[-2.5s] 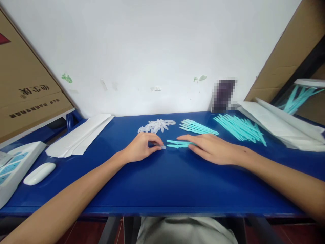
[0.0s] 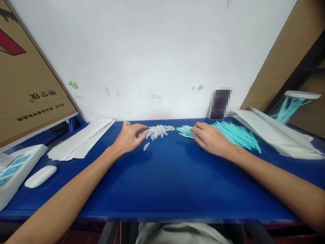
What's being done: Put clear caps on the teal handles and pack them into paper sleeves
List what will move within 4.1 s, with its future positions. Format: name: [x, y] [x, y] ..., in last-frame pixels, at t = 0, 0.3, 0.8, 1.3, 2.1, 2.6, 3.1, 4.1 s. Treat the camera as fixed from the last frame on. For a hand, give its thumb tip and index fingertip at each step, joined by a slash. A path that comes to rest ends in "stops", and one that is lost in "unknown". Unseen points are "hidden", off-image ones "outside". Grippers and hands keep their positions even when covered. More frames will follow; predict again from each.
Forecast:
bunch of capped teal handles: [189, 131] [189, 131] [194, 133] [192, 136] [183, 149] [191, 138] [183, 100] hidden
white paper sleeve: [81, 139] [81, 139] [92, 136] [98, 135] [132, 126] [148, 130] hidden [322, 100]
left hand: [147, 132]/[147, 131] [114, 121]/[110, 117] [106, 124]/[95, 121] unknown
right hand: [192, 135]/[189, 134] [193, 131]/[191, 129] [196, 137]/[199, 128] [198, 142]/[198, 139] [187, 148]/[189, 150] [191, 140]/[194, 142] [168, 98]/[168, 99] [278, 94]/[277, 93]

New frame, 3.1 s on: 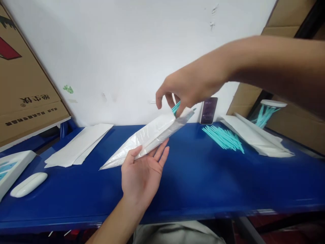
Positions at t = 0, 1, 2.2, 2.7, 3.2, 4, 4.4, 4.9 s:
white paper sleeve: [147, 139] [284, 109] hidden [276, 111] [319, 98] [261, 126] stops
left hand: [146, 144]/[152, 131] [221, 163]/[231, 170] [136, 130]/[134, 137] [137, 131]/[134, 137] [139, 135]/[137, 138] [138, 133]/[137, 136] [136, 132]/[134, 137] [126, 129]/[124, 133]
right hand: [164, 106]/[163, 106] [255, 103]/[254, 102] unknown

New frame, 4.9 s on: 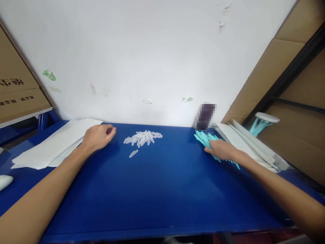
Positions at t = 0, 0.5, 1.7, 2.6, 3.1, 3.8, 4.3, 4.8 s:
bunch of teal handles: [211, 144] [208, 142] [168, 168] [172, 167] [172, 168] [165, 167] stops
pile of teal handles: [216, 147] [216, 147] [216, 147] [216, 147] [205, 142] [203, 146] stops
left hand: [116, 129]/[113, 132] [92, 129]/[77, 122] [162, 177]/[169, 159] [163, 172]/[168, 163] [162, 172]/[170, 161] [157, 174]/[158, 170] [160, 180]/[167, 169] [158, 182]/[165, 169]
right hand: [205, 148]/[212, 153] [206, 146]/[210, 149] [176, 174]/[178, 168] [217, 141]/[223, 144] [201, 141]/[205, 140] [173, 173]/[170, 172] [175, 174]/[171, 169] [174, 179]/[167, 176]

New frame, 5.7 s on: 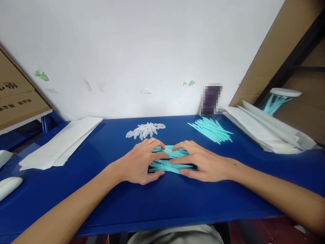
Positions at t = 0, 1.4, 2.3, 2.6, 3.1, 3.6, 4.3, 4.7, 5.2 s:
bunch of teal handles: [170, 160] [172, 166] stops
teal handle: hidden [172, 148] [174, 147] [174, 146] [175, 144] [184, 139] hidden hidden hidden
left hand: [163, 173]/[169, 159] [161, 158]/[167, 153] [159, 151]/[162, 148] [159, 152]/[162, 148] [160, 156]/[165, 150] [161, 156]/[165, 149] [167, 170]/[174, 157] [170, 183]/[174, 152] [166, 166]/[172, 152]
right hand: [181, 174]/[169, 165] [181, 158]/[174, 159] [182, 153]/[176, 152] [183, 153]/[179, 156] [182, 153]/[175, 149] [187, 146]/[183, 146] [184, 157]/[177, 151] [182, 172]/[172, 155] [181, 166]/[169, 154]

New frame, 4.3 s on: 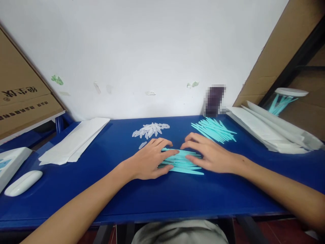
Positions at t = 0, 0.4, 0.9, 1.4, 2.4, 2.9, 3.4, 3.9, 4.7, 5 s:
left hand: [172, 167]/[179, 155] [175, 179]/[179, 150] [170, 163]/[176, 150] [168, 162]/[175, 149] [163, 151]/[170, 144] [162, 150]/[168, 143] [163, 148]/[168, 142] [164, 150]/[166, 148] stops
right hand: [188, 155]/[182, 150] [186, 169]/[176, 153] [185, 164]/[174, 152] [185, 167]/[174, 154] [183, 162]/[176, 152] [182, 155]/[175, 148] [182, 153]/[176, 147] [185, 153]/[184, 150] [183, 150]/[183, 150] [183, 150]/[186, 150]

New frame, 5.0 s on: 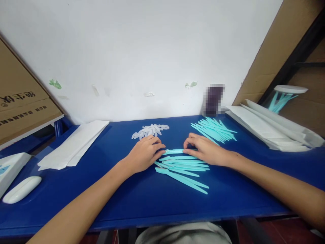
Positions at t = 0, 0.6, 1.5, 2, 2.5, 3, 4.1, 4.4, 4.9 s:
pair of teal handles: [180, 151] [181, 148] [186, 139] [188, 133] [182, 146] [181, 150] [179, 147] [179, 148] [178, 150]
clear plastic cap: hidden hidden [145, 144] [148, 148] [160, 148] [163, 149] [165, 149] stops
left hand: [165, 151]/[166, 148] [163, 151]/[164, 151] [144, 144]/[142, 146] [149, 149]/[148, 149] [158, 149]/[161, 147] [161, 149]/[164, 148] [164, 150]/[166, 149] [164, 150]/[166, 149] [168, 151]/[171, 149]
right hand: [184, 151]/[186, 151] [184, 151]/[182, 150] [189, 142]/[184, 139] [191, 135]/[186, 134] [187, 147]/[178, 143] [185, 150]/[177, 149] [186, 148]/[178, 144] [186, 148]/[178, 143] [182, 149]/[175, 146]

